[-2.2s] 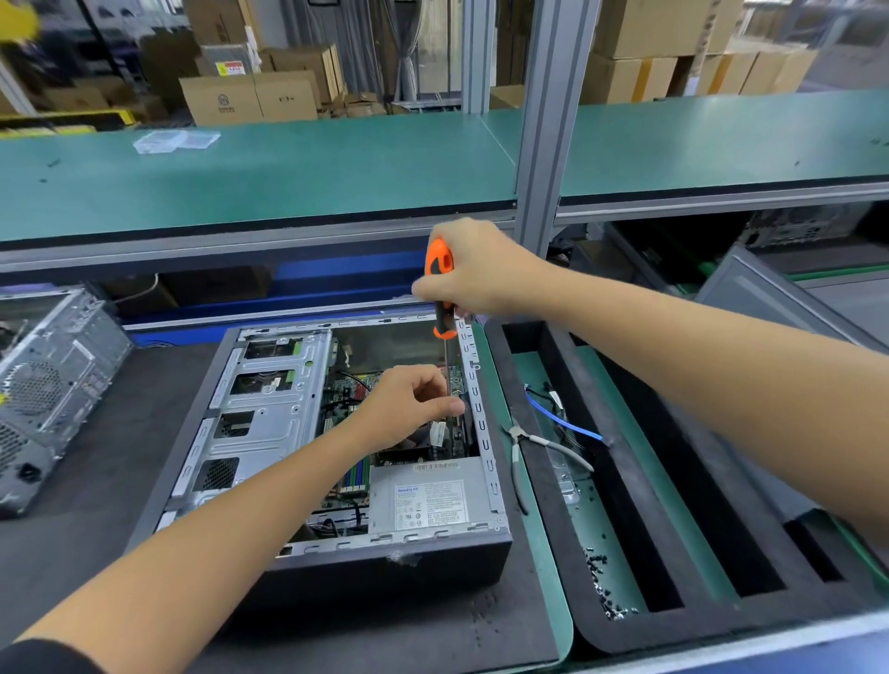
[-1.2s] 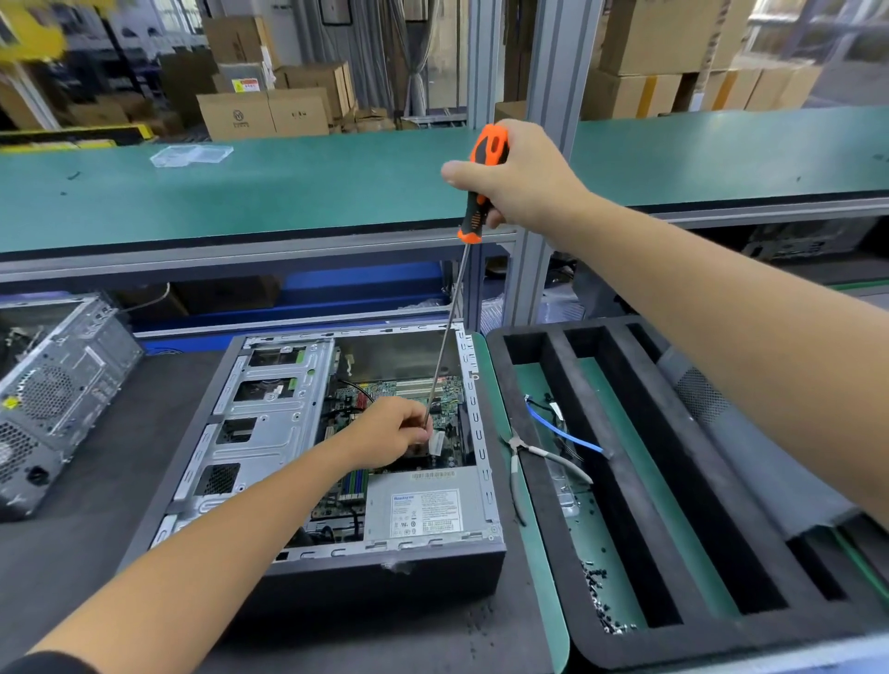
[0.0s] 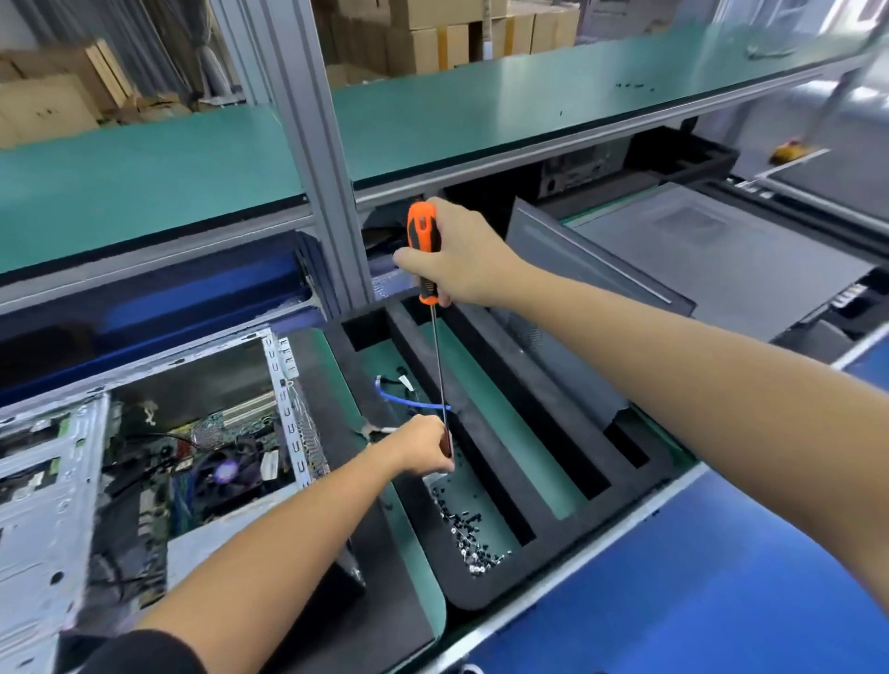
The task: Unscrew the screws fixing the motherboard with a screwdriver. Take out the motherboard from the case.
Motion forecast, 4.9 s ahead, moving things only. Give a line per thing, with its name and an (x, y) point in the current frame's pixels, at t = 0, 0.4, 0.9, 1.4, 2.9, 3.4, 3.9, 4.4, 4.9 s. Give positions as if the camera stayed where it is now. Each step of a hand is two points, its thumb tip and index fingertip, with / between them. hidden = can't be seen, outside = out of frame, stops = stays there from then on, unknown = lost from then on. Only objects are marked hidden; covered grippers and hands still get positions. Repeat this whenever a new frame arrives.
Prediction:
orange and black long screwdriver: (431, 302) (379, 267) (171, 287) (136, 335) (317, 392) (304, 388) (293, 420) hidden hidden
green motherboard with CPU fan: (215, 472) (215, 472) (215, 472) (215, 472) (215, 472) (215, 472) (215, 472) (215, 472) (205, 494)
left hand: (448, 463)/(432, 458) (433, 432)/(429, 442) (348, 411)/(334, 441) (245, 385)/(258, 412) (338, 432)/(335, 433) (348, 423)/(349, 417) (279, 361)/(274, 362) (143, 486)/(140, 488) (145, 493)/(144, 503)
right hand: (403, 251)/(429, 243) (345, 204)/(386, 203) (210, 265)/(227, 274) (205, 318)/(213, 311) (332, 411)/(342, 404) (331, 407)/(337, 408) (210, 309)/(211, 324) (204, 506)/(193, 456) (229, 513)/(205, 449)

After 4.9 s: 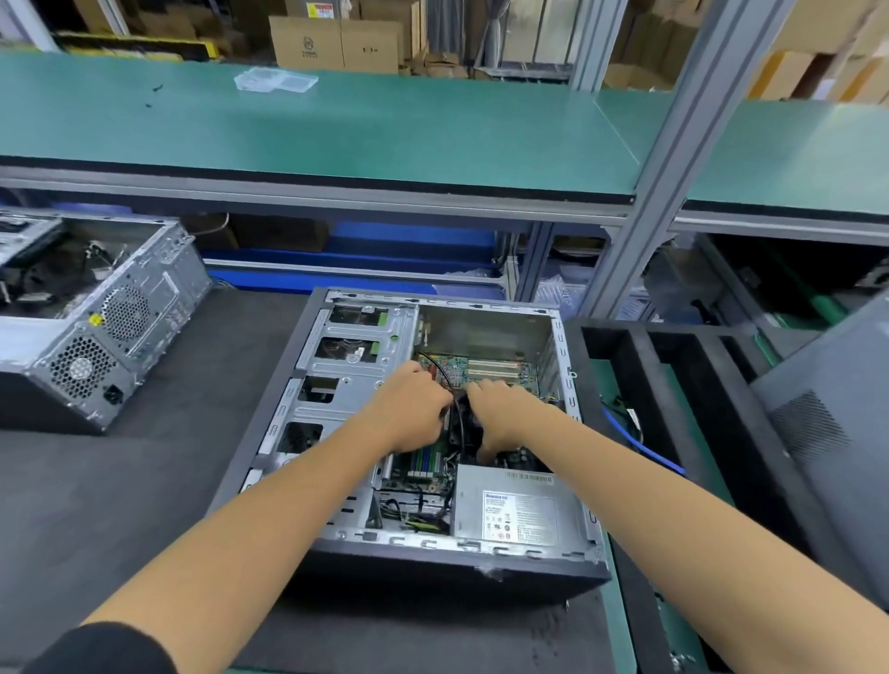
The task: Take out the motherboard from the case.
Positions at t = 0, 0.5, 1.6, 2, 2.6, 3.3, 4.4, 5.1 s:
left hand: (433, 405)/(430, 413) (431, 419)/(421, 423) (432, 404)/(430, 416) (431, 400)/(427, 414) (444, 386)/(446, 394) (466, 454)/(472, 388) (450, 432)/(458, 383) (448, 425)/(466, 369)
right hand: (477, 457)/(470, 389) (480, 458)/(471, 396) (458, 447)/(451, 396) (448, 439)/(444, 399) (481, 401)/(488, 382) (532, 437)/(525, 423) (542, 439)/(520, 408) (520, 428)/(518, 423)

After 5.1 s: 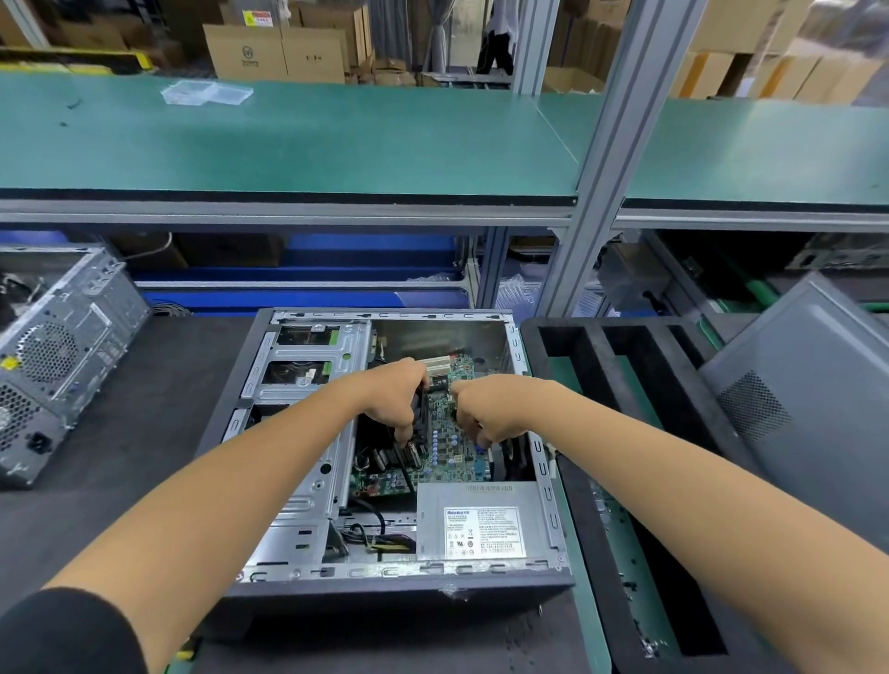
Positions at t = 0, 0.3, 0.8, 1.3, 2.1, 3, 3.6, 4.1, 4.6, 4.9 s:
green motherboard with CPU fan: (421, 431) (421, 430) (422, 420) (429, 418) (433, 421) (425, 413) (424, 411) (420, 410) (444, 398) (465, 393)
left hand: (408, 442)/(423, 383) (412, 448)/(425, 384) (396, 428)/(418, 372) (391, 444)/(413, 380) (421, 435)/(434, 360) (405, 418)/(421, 354) (381, 418)/(423, 350) (361, 402)/(406, 356) (409, 411)/(445, 330) (442, 424)/(469, 319)
right hand: (480, 438)/(478, 433) (488, 430)/(498, 424) (486, 446)/(497, 425) (481, 355)/(487, 352) (416, 440)/(428, 365) (393, 433)/(410, 379) (387, 434)/(412, 364) (381, 445)/(401, 370) (414, 423)/(431, 369) (433, 418)/(447, 351)

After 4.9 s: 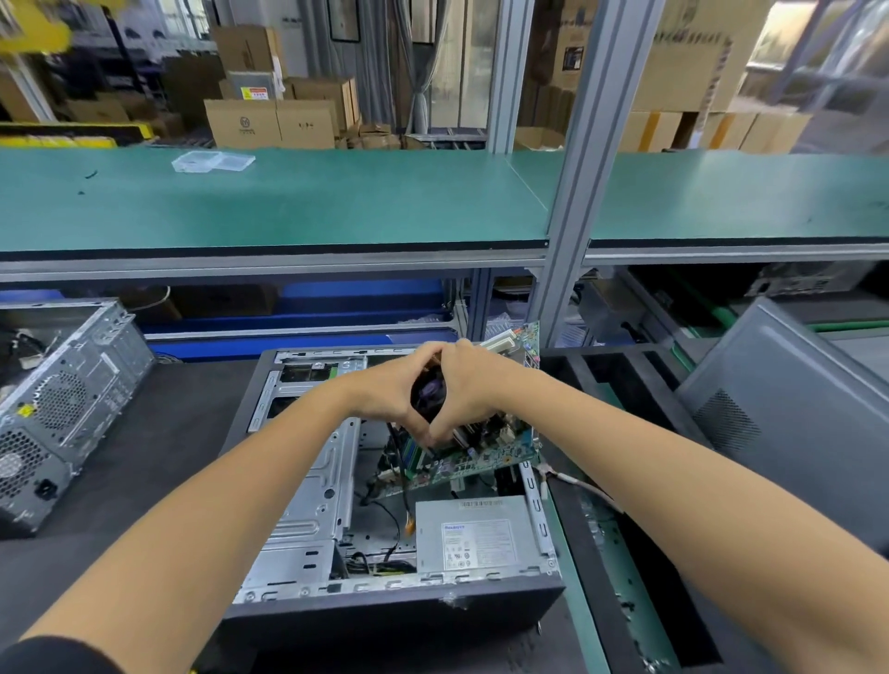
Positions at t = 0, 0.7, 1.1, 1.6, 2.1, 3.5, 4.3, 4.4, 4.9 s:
green motherboard with CPU fan: (456, 414) (544, 371) (532, 347) (390, 369) (291, 431) (310, 447) (315, 420) (317, 413) (328, 376)
open black computer case: (389, 486) (389, 486) (389, 486) (389, 486) (389, 486) (396, 501) (395, 475) (395, 467) (397, 423)
left hand: (436, 443)/(456, 349) (528, 385)/(539, 297) (528, 360)/(536, 269) (391, 385)/(402, 294) (293, 454)/(312, 358) (238, 413)/(223, 417) (248, 385)/(242, 397) (252, 377)/(247, 388) (268, 341)/(267, 355)
right hand: (427, 436)/(438, 377) (520, 385)/(528, 326) (517, 357)/(526, 299) (391, 385)/(391, 318) (288, 460)/(286, 372) (482, 423)/(512, 380) (494, 397)/(500, 386) (495, 386)/(499, 378) (487, 351)/(492, 341)

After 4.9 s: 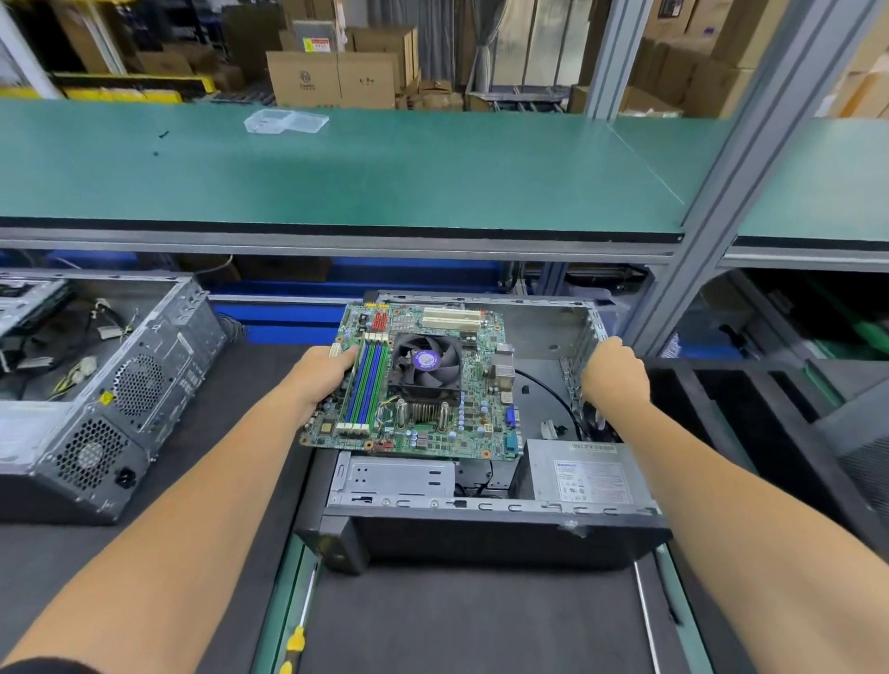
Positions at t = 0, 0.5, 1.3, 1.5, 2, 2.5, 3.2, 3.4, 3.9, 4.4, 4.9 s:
green motherboard with CPU fan: (417, 382) (417, 359) (424, 355) (426, 355) (429, 361) (432, 370) (438, 501) (456, 542) (487, 667) outside (475, 666)
open black computer case: (486, 438) (481, 416) stops
left hand: (356, 340)/(351, 353) (363, 319)/(359, 337) (352, 306)/(338, 322) (357, 311)/(349, 315) (410, 333)/(402, 293) (425, 327)/(418, 290) (404, 486)/(426, 420) (399, 537)/(420, 498) (455, 624)/(445, 638) (454, 650)/(454, 669) (449, 613)/(443, 634)
right hand: (606, 370)/(612, 358) (599, 349)/(603, 339) (400, 372)/(417, 303) (399, 372)/(409, 310) (420, 372)/(423, 331) (405, 374)/(418, 338) (334, 530)/(404, 486) (331, 580)/(426, 487) outside/(476, 602) outside/(466, 646) (389, 665)/(451, 622)

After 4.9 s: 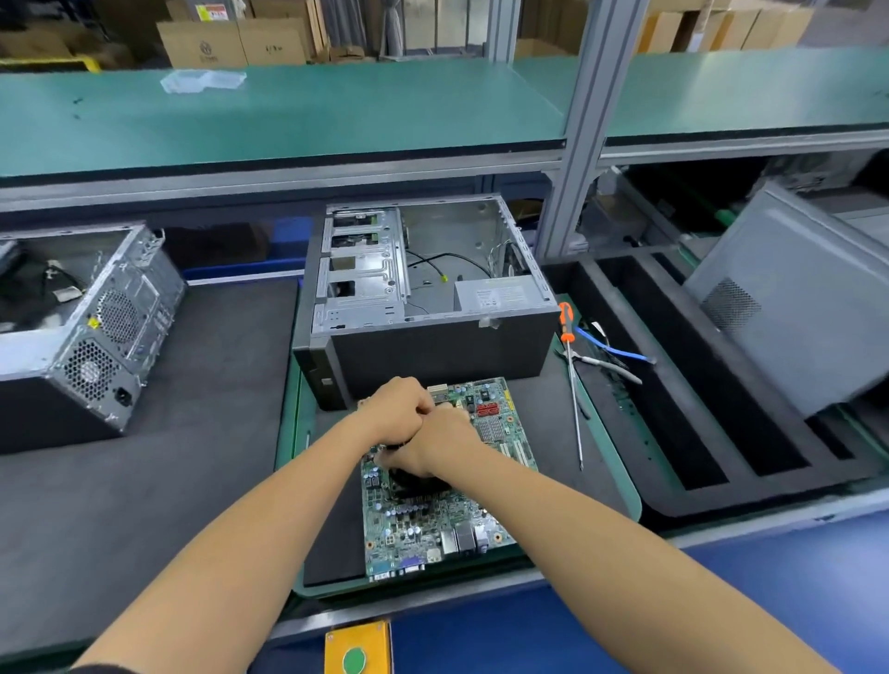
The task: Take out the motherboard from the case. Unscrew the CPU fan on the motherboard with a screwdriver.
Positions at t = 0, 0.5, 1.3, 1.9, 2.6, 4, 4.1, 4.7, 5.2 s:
yellow and black screwdriver: (303, 476) (303, 476) (303, 476) (303, 476) (303, 476) (303, 476) (308, 490) (374, 373) (383, 385)
left hand: (414, 415)/(412, 429) (417, 413)/(424, 427) (512, 352)/(515, 357) (573, 362)/(572, 364) (527, 328)/(525, 327) (296, 474)/(287, 480) (297, 460)/(294, 470) (363, 394)/(363, 378) (378, 446)/(382, 418)
right hand: (375, 452)/(419, 433) (383, 439)/(424, 431) (539, 367)/(541, 377) (618, 343)/(628, 349) (543, 317)/(543, 315) (313, 481)/(314, 465) (307, 482)/(313, 454) (386, 376)/(377, 371) (371, 372)/(379, 376)

